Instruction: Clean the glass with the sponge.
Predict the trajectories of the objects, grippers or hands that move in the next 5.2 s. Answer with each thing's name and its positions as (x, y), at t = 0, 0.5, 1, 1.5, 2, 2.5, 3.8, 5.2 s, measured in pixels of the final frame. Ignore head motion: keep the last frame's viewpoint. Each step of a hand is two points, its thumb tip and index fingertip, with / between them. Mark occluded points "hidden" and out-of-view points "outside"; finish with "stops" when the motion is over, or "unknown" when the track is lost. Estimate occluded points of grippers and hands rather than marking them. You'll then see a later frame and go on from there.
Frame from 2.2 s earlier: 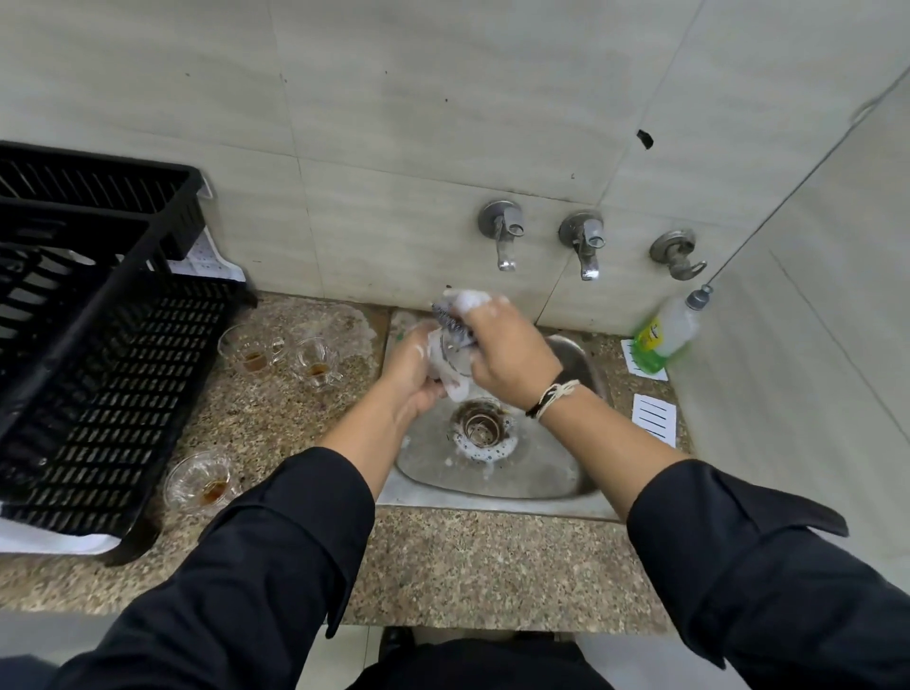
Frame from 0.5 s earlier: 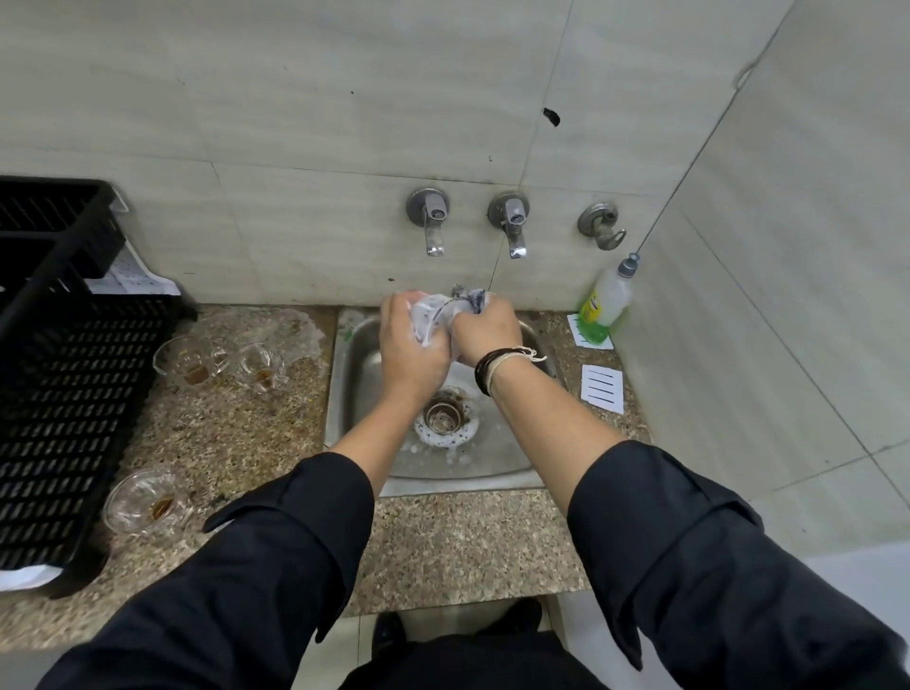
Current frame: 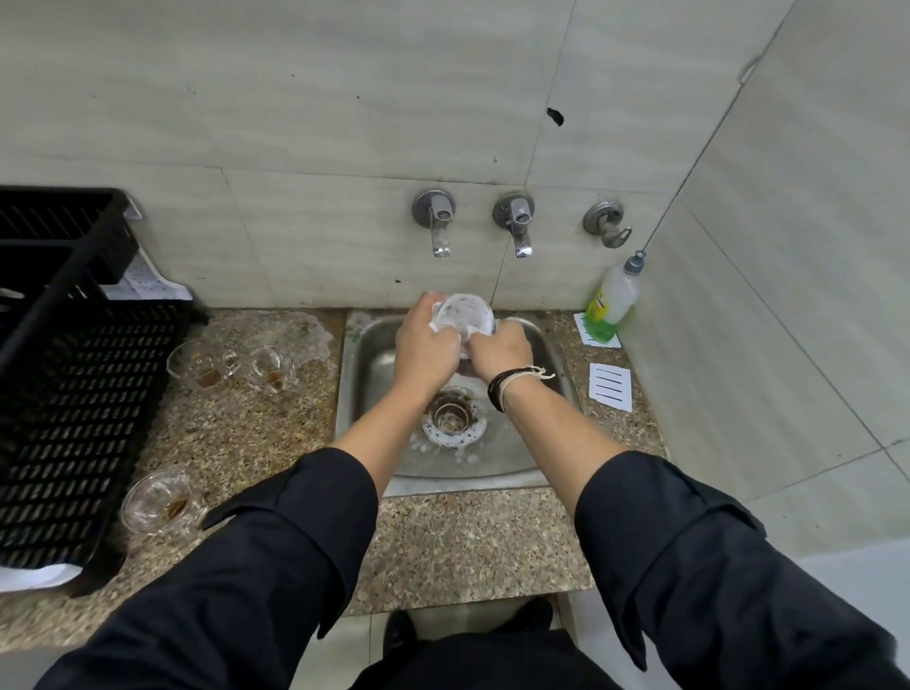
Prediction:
clear glass cup: (464, 319) (448, 334) (453, 332) (479, 311) (475, 312) (476, 307) (529, 306) (480, 364)
dark scouring sponge: (486, 302) (494, 304) (491, 310) (560, 279) (560, 272) (556, 335) (593, 329) (596, 365)
left hand: (450, 335)/(454, 310) (433, 350)/(437, 334) (473, 362)/(483, 343) (493, 335)/(499, 306) (489, 344)/(484, 311) (482, 324)/(493, 308) (507, 305)/(522, 291) (469, 370)/(467, 358)
right hand: (468, 332)/(475, 335) (456, 311)/(470, 311) (479, 310)/(473, 299) (534, 311)/(540, 315) (521, 288)/(513, 285) (526, 321)/(512, 324) (527, 291)/(531, 307) (583, 366)/(575, 362)

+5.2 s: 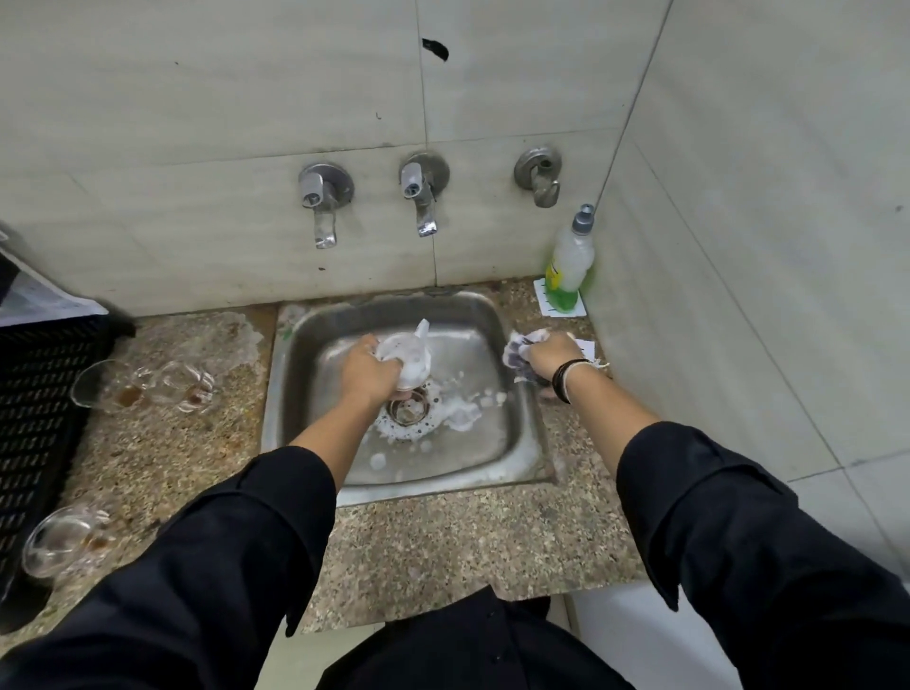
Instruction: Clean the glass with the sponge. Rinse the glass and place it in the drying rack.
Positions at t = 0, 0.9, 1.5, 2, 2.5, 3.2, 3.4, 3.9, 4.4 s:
clear glass cup: (404, 360) (377, 331) (357, 337) (334, 352) (407, 309) (397, 280) (395, 277) (392, 268) (410, 275)
dark scouring sponge: (523, 356) (553, 351) (572, 348) stops
chrome tap handle: (412, 179) (412, 179) (422, 171) stops
left hand: (390, 368)/(389, 354) (376, 349)/(373, 336) (358, 356)/(352, 342) (334, 371)/(330, 360) (398, 319)/(387, 313) (397, 302)/(409, 288) (398, 282)/(413, 288) (390, 257)/(416, 253) (396, 248)/(433, 267)
right hand: (522, 351)/(517, 345) (406, 204)/(438, 227) (427, 172)/(425, 165) (396, 286)/(383, 278) (398, 279)/(396, 275) (415, 296)/(409, 292) (402, 304)/(392, 250) (396, 290)/(389, 265) (395, 265)/(394, 242)

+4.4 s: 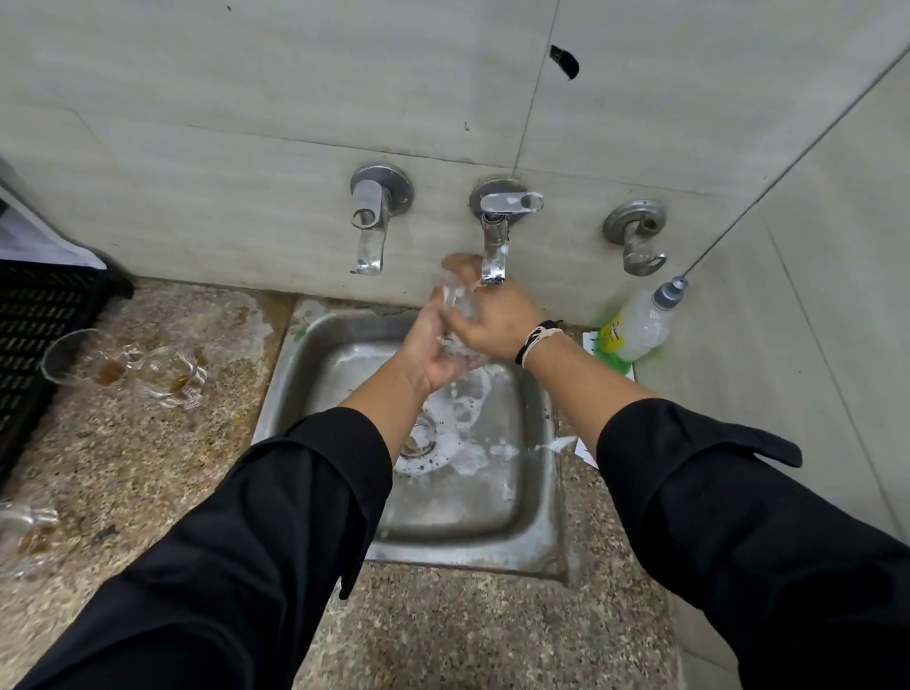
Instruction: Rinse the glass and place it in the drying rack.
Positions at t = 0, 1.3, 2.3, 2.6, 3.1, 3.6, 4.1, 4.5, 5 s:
clear glass cup: (456, 312) (480, 313) (462, 332) (472, 316) (450, 311) (461, 317) (452, 320) (456, 321) (460, 327)
left hand: (447, 278)/(483, 304) (490, 295)/(476, 270) (442, 278)/(446, 295) (462, 245)/(453, 277) (433, 266)/(462, 286) (453, 290)/(458, 305) (430, 305)/(452, 310) (439, 295)/(439, 306) (490, 324)/(451, 305)
right hand: (443, 303)/(446, 270) (494, 294)/(466, 298) (465, 277)/(472, 290) (463, 274)/(452, 296) (455, 279)/(446, 300) (442, 302)/(471, 307) (468, 296)/(477, 309) (482, 307)/(471, 339) (500, 350)/(503, 310)

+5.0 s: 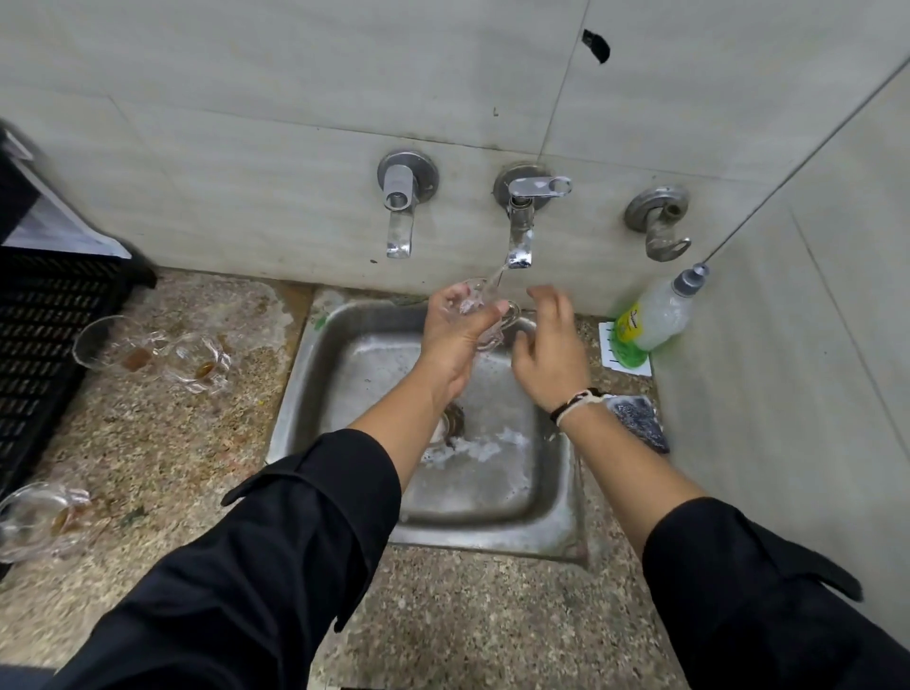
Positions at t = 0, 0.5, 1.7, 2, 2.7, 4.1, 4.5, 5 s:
clear glass cup: (482, 313) (494, 299) (475, 284) (479, 294) (474, 287) (496, 292) (489, 294) (479, 294)
left hand: (513, 310)/(473, 292) (501, 334)/(491, 279) (492, 312)/(477, 265) (490, 315)/(476, 279) (468, 303)/(470, 278) (495, 311)/(493, 302) (484, 312)/(495, 287) (497, 331)/(469, 281)
right hand: (522, 335)/(525, 297) (495, 354)/(481, 318) (494, 350)/(472, 309) (480, 348)/(469, 316) (476, 334)/(466, 320) (481, 340)/(475, 328) (484, 331)/(477, 328) (497, 319)/(495, 330)

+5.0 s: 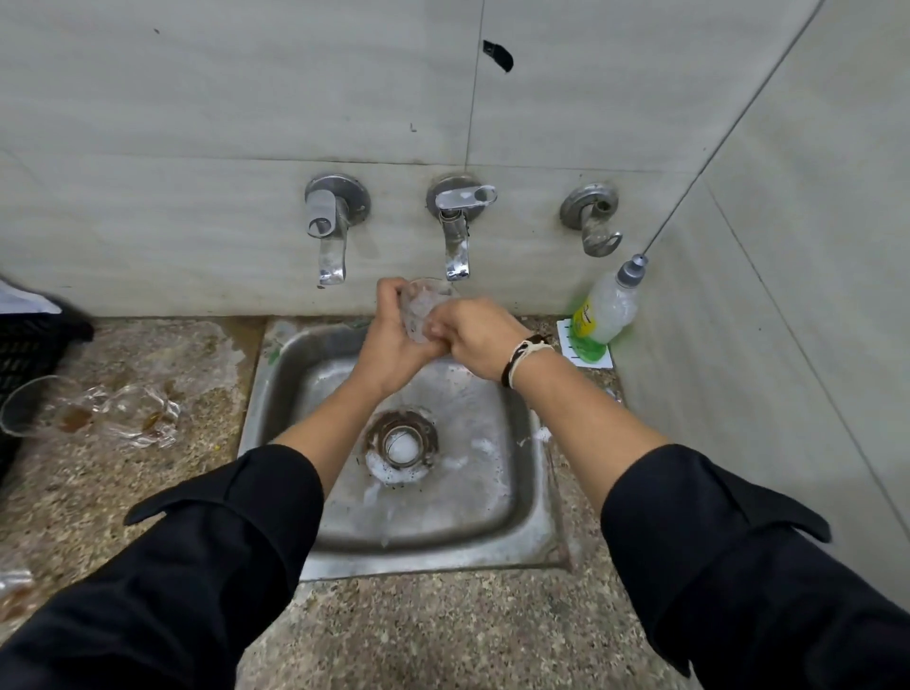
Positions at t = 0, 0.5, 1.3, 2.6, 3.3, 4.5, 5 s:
clear glass cup: (425, 309) (445, 316) (448, 317) (429, 324) (444, 346) (440, 336) (451, 329)
left hand: (449, 344)/(415, 297) (461, 340)/(436, 305) (436, 325)/(422, 311) (454, 333)/(416, 314) (469, 367)/(427, 307) (412, 299)/(409, 319) (443, 295)/(433, 311)
right hand: (446, 333)/(446, 343) (453, 361)/(439, 347) (441, 358)/(439, 359) (443, 349)/(425, 335) (427, 327)/(441, 328) (457, 313)/(442, 335) (467, 315)/(438, 333)

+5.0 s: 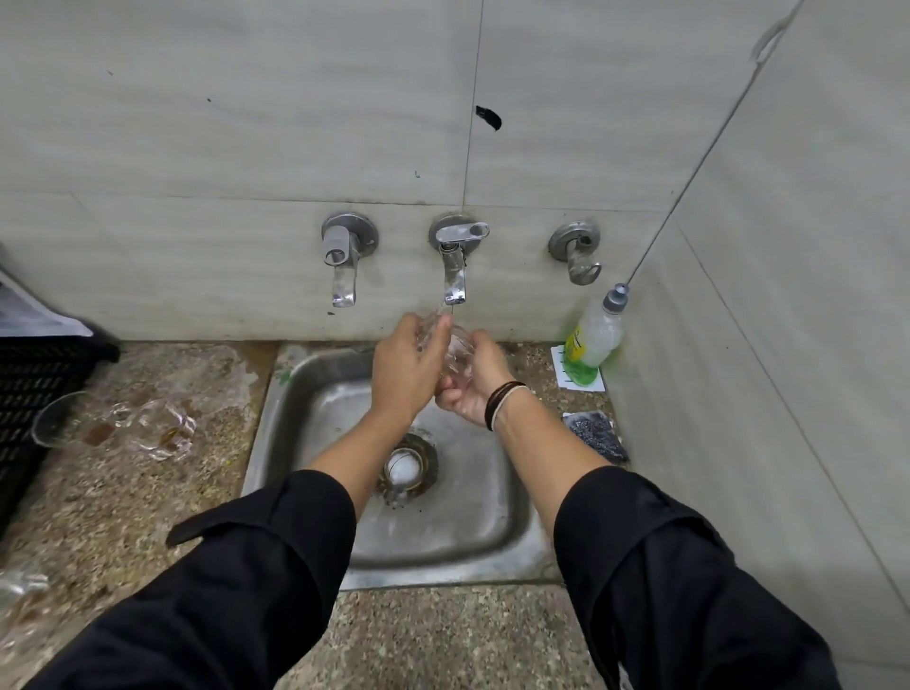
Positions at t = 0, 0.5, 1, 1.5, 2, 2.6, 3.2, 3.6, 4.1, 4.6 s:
clear glass cup: (449, 350) (447, 359) (431, 349) (410, 347) (429, 344) (431, 348) (422, 356) (419, 350) (404, 346) (410, 349)
left hand: (442, 318)/(433, 333) (428, 322)/(419, 335) (436, 316)/(444, 333) (406, 309)/(423, 325) (439, 330)/(442, 327) (416, 317)/(433, 333) (396, 318)/(415, 344) (395, 309)/(405, 330) (385, 326)/(387, 328) (390, 322)/(393, 327)
right hand: (464, 338)/(438, 354) (466, 339)/(445, 355) (430, 336)/(445, 340) (422, 321)/(427, 324) (450, 309)/(449, 341) (437, 316)/(441, 319) (435, 313)/(437, 333) (437, 309)/(434, 340) (426, 315)/(418, 347) (427, 322)/(426, 349)

